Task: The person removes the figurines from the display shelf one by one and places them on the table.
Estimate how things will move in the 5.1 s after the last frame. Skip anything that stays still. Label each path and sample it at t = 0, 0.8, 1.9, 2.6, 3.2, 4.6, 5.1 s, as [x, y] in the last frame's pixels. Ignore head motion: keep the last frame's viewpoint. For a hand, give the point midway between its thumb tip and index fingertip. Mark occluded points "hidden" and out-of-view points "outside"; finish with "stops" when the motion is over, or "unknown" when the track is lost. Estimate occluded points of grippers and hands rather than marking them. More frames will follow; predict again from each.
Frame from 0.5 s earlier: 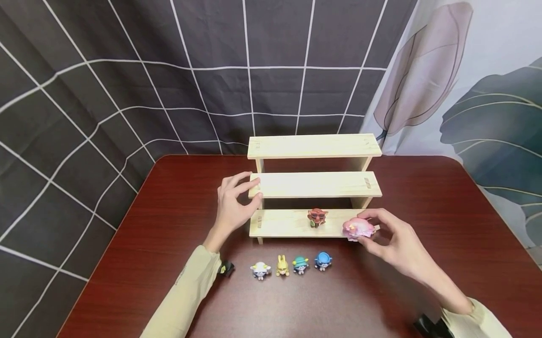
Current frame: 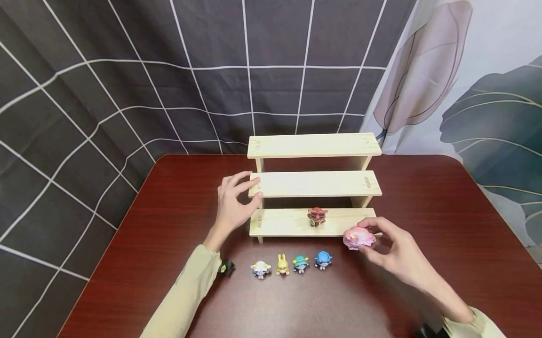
pink figurine: [358, 238] [355, 248] [351, 254] [349, 258] stops
right hand: [365, 241] [361, 251] [354, 257] [354, 262] [354, 263] [360, 237] [347, 226]

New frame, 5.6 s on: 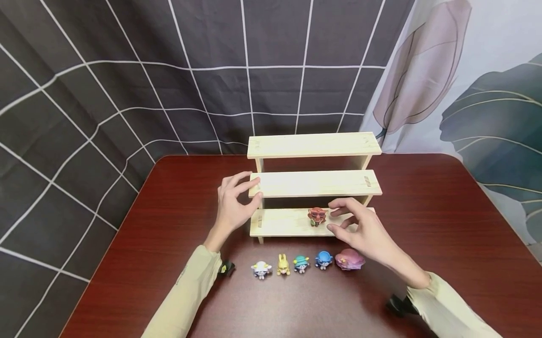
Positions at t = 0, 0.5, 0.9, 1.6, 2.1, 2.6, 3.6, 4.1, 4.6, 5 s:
red and green figurine: [317, 217] [317, 216] [317, 216] [317, 216] [324, 217] [335, 220] [363, 232] [373, 240] [380, 247] [380, 252]
right hand: [333, 219] [325, 216] [320, 216] [319, 218] [325, 219] [338, 222] [367, 235] [378, 243] [385, 251] [384, 255]

